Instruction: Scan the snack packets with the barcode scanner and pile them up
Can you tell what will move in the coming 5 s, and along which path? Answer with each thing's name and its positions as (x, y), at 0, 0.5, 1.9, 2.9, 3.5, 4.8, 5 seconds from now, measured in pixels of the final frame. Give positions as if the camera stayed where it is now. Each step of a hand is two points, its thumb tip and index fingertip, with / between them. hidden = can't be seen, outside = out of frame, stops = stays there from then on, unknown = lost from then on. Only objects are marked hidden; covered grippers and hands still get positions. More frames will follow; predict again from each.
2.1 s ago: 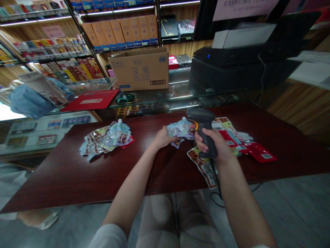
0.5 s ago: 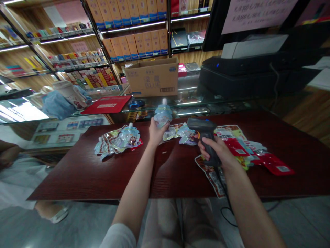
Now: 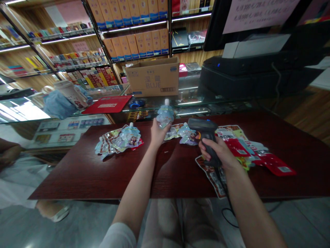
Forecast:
black barcode scanner: (206, 136) (205, 136) (207, 138) (208, 135) (253, 133) (237, 140) (229, 140)
light blue spouted pouch: (166, 114) (165, 114) (131, 131) (130, 134) (136, 137) stops
red and white snack packet: (237, 147) (237, 147) (237, 147) (237, 147) (219, 141) (199, 139) (194, 138)
red and white snack packet: (277, 165) (277, 165) (277, 165) (277, 165) hidden (218, 141) (211, 140)
yellow snack packet: (213, 176) (213, 176) (213, 176) (213, 176) (213, 176) (200, 166) (193, 164)
green and orange snack packet: (245, 163) (245, 163) (245, 163) (245, 163) (233, 164) (216, 159) (210, 159)
left hand: (170, 125)/(162, 121) (170, 125)/(162, 121) (136, 136)/(127, 133) (134, 136)/(131, 130) (162, 143)/(164, 138) (187, 157)/(192, 151) (182, 153)/(186, 150)
right hand: (201, 139)/(200, 138) (201, 140)/(203, 142) (202, 139)/(200, 139) (204, 138)/(199, 136) (245, 136)/(245, 140) (232, 137)/(228, 138) (225, 137)/(223, 138)

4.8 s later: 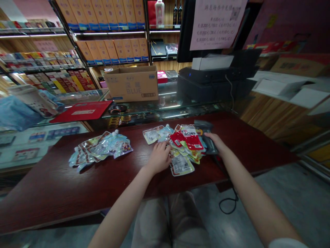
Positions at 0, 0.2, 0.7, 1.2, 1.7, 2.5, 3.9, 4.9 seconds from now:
black barcode scanner: (207, 136) (201, 137) (199, 136) stops
yellow snack packet: (153, 134) (153, 134) (146, 134) (148, 133) (136, 129) (134, 119) (114, 139) (101, 151)
red and white snack packet: (178, 139) (173, 138) (165, 140) stops
red and white snack packet: (192, 139) (187, 139) (180, 142) stops
yellow snack packet: (180, 163) (174, 162) (166, 162) stops
green and orange snack packet: (192, 155) (187, 155) (181, 157) stops
left hand: (168, 156)/(172, 151) (164, 154)/(167, 150) (152, 144)/(152, 139) (145, 137)/(140, 131) (138, 135)/(132, 133) (138, 128)/(131, 120) (112, 137)/(109, 135) (131, 138)/(132, 134)
right hand: (203, 134)/(201, 135) (198, 135)/(196, 136) (195, 131)/(194, 133) (195, 132)/(195, 139) (194, 136)/(194, 141) (192, 138)/(195, 143) (194, 137)/(195, 141) (194, 137)/(195, 140)

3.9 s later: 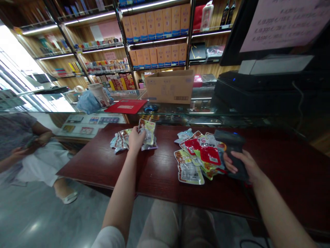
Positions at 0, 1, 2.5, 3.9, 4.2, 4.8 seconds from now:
yellow snack packet: (147, 133) (139, 140) stops
red and white snack packet: (192, 145) (192, 145) (179, 124) (150, 130) (140, 136) (142, 137)
left hand: (144, 131)/(141, 129) (159, 135)/(161, 132) (180, 129)/(176, 125) (151, 131)/(146, 125) (138, 137)/(133, 132) (166, 136)/(167, 134)

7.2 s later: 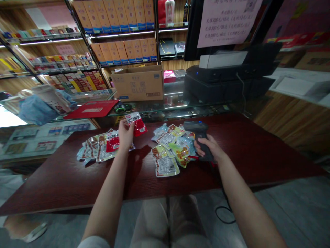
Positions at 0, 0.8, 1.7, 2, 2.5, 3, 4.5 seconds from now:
red and white snack packet: (136, 123) (118, 144) (110, 152) (109, 152) (107, 161) (111, 167) (111, 167)
yellow snack packet: (170, 136) (170, 136) (170, 136) (170, 136) (170, 136) (170, 135) (149, 117)
left hand: (133, 123)/(129, 122) (114, 141)/(110, 135) (144, 152)/(144, 149) (129, 159)/(132, 155) (135, 150)/(137, 146) (166, 138)/(163, 137) (150, 123)/(148, 119)

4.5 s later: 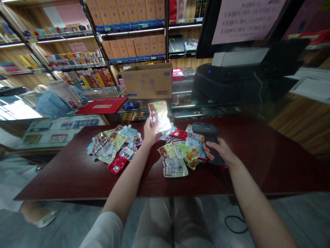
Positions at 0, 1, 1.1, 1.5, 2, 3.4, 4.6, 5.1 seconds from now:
yellow snack packet: (160, 116) (128, 137) (127, 138) (128, 138) (130, 140) stops
red and white snack packet: (181, 135) (181, 135) (181, 135) (181, 135) (182, 135) (166, 121) (166, 118) (125, 133)
left hand: (159, 121)/(156, 117) (126, 137)/(124, 131) (124, 138)/(120, 132) (128, 137)/(127, 131) (181, 139)/(181, 128) (165, 119)/(166, 122) (167, 122)/(167, 121) (125, 133)/(121, 130)
right hand: (205, 143)/(205, 143) (207, 142)/(209, 148) (205, 142)/(209, 149) (205, 142)/(207, 148) (208, 140)/(210, 147) stops

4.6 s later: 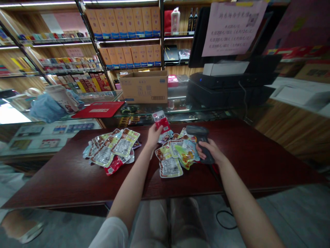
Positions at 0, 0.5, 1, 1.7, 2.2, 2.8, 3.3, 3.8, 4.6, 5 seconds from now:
red and white snack packet: (161, 122) (122, 136) (116, 142) (113, 153) stops
light blue spouted pouch: (167, 136) (167, 136) (167, 136) (167, 136) (165, 133) (154, 120) (156, 120) (156, 120) (113, 134) (112, 139)
left hand: (162, 126)/(162, 125) (122, 136)/(118, 133) (113, 141)/(109, 138) (160, 136)/(159, 134) (168, 137)/(161, 136) (159, 126)/(152, 121) (161, 127)/(159, 125) (161, 128)/(159, 125) (116, 137)/(112, 140) (112, 140)/(100, 139)

